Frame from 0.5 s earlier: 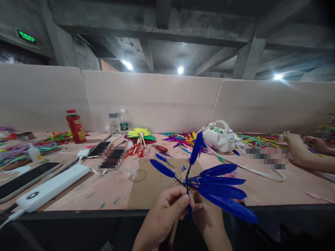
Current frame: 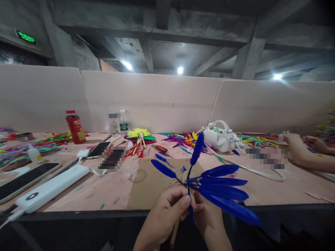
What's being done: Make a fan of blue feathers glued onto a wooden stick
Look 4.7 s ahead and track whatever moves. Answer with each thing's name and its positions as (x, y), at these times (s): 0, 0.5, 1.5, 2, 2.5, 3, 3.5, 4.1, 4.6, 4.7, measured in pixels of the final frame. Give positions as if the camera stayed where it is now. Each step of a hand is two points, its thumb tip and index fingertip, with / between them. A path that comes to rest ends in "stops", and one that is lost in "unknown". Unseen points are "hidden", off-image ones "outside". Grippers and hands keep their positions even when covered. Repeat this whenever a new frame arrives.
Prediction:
blue feather fan on wooden stick: (193, 183) (186, 177) (171, 172) stops
pink hot glue gun: (231, 179) (231, 179) (228, 178) (230, 189) (211, 188) (209, 187) (210, 186) (212, 186) stops
blue feather: (192, 213) (186, 204) (170, 195) (170, 196) (168, 197) stops
left hand: (190, 197)/(194, 208) (186, 189)/(188, 201) (174, 177)/(176, 184) (175, 180)/(178, 184) (174, 181)/(177, 186) (174, 181)/(178, 187) stops

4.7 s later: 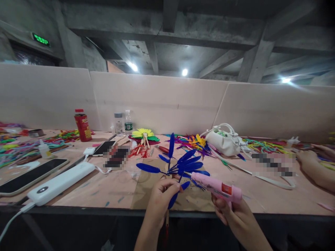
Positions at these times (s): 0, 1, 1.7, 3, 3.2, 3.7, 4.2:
blue feather fan on wooden stick: (174, 171) (170, 170) (170, 170) (193, 187) stops
pink hot glue gun: (219, 188) (238, 173) (232, 179) (232, 176) stops
blue feather: (173, 200) (172, 195) (171, 196) (226, 185) (221, 184) (219, 183) (216, 184)
left hand: (179, 184)/(183, 190) (177, 177)/(178, 185) (176, 178)/(177, 184) (189, 194)/(181, 195) (189, 194)/(185, 189) (190, 196)/(188, 186) (191, 188)/(189, 197)
right hand: (215, 195)/(214, 206) (233, 179)/(231, 181) (228, 179)/(235, 171) (229, 182)/(235, 182) (223, 182)/(229, 180) (219, 181)/(225, 181) (216, 182)/(223, 180)

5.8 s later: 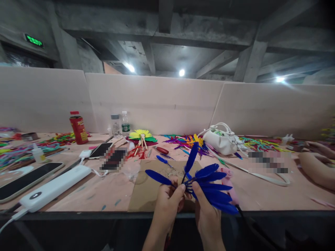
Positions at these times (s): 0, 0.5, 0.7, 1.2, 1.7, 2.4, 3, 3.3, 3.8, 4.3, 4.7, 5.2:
blue feather fan on wooden stick: (187, 185) (187, 186) (188, 186) (187, 184) (186, 184) (186, 184) (186, 184) (186, 183) (186, 181) (178, 180) (166, 177) (160, 176)
blue feather: (207, 171) (208, 173) (208, 172) (206, 171) (205, 172) (204, 172) (204, 171) (203, 170) (202, 170) (189, 161) (171, 154) (165, 154)
left hand: (187, 182)/(183, 188) (187, 185)/(182, 190) (188, 185)/(183, 190) (189, 183)/(184, 190) (186, 182)/(181, 192) (188, 184)/(183, 192) (186, 184)/(182, 190) (186, 184)/(182, 192) (186, 183)/(182, 189) (179, 176)/(173, 184) (168, 174)/(162, 182) (163, 175)/(154, 184)
right hand: (192, 183)/(195, 176) (190, 183)/(191, 180) (190, 182)/(192, 179) (189, 181)/(189, 178) (188, 181)/(188, 178) (187, 181)/(186, 181) (188, 183)/(188, 178) (187, 182)/(186, 180) (186, 180)/(186, 179) (185, 181)/(185, 176) (175, 184)/(170, 184) (181, 187)/(175, 184)

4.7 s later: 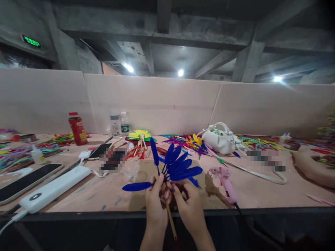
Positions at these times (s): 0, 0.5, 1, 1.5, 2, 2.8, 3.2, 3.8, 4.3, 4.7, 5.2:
blue feather fan on wooden stick: (165, 176) (159, 176) (139, 175) (126, 178) (127, 177) (168, 180) (175, 189) (176, 192) (175, 186) stops
blue feather: (170, 154) (164, 154) (146, 153) (125, 155) (128, 154) hidden hidden hidden hidden hidden hidden
blue feather: hidden hidden hidden hidden hidden (202, 164) (201, 178) (198, 178) (189, 173) (186, 169) (202, 177)
left hand: (167, 174)/(161, 181) (162, 174)/(154, 183) (144, 174)/(138, 181) (125, 178)/(126, 181) (129, 176)/(128, 181) (168, 180)/(165, 180) (175, 188)/(176, 189) (177, 190)/(174, 193) (174, 185)/(167, 193) (171, 183)/(164, 191) (174, 188)/(173, 187)
right hand: (174, 183)/(169, 184) (180, 187)/(174, 183) (201, 188)/(192, 185) (191, 172)/(189, 168) (165, 150)/(168, 147) (193, 166)/(193, 163) (195, 178)/(193, 179) (191, 178)/(191, 180) (200, 175)/(198, 174) (202, 176)/(200, 170) (203, 176)/(203, 177)

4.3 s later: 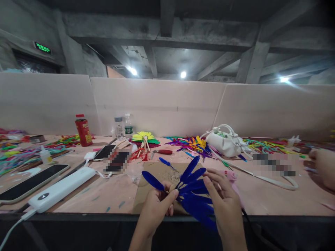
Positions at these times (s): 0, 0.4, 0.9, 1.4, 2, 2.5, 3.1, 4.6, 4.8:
blue feather: (195, 176) (191, 172) (208, 180) (218, 192) (190, 214) (194, 207) (181, 219) (166, 212) (171, 213)
left hand: (179, 188)/(172, 196) (176, 186)/(168, 194) (179, 191)/(178, 190) unknown
right hand: (206, 178)/(204, 177) (208, 180)/(206, 173) (209, 180)/(209, 180) (223, 192)/(214, 182) (199, 198)/(194, 194) (200, 199)/(197, 205) (208, 195)/(205, 196) (246, 189)/(248, 192) (223, 187)/(229, 196)

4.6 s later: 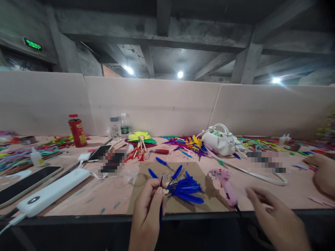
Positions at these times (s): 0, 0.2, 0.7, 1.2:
blue feather: (161, 211) (165, 212) (174, 212) (179, 206)
left hand: (161, 185)/(165, 192) (165, 187)/(169, 190) (177, 192)/(177, 204) (181, 202)/(182, 216)
right hand: (239, 187)/(241, 189) (218, 185)/(223, 194) (253, 214)/(234, 202) (250, 208)/(246, 194)

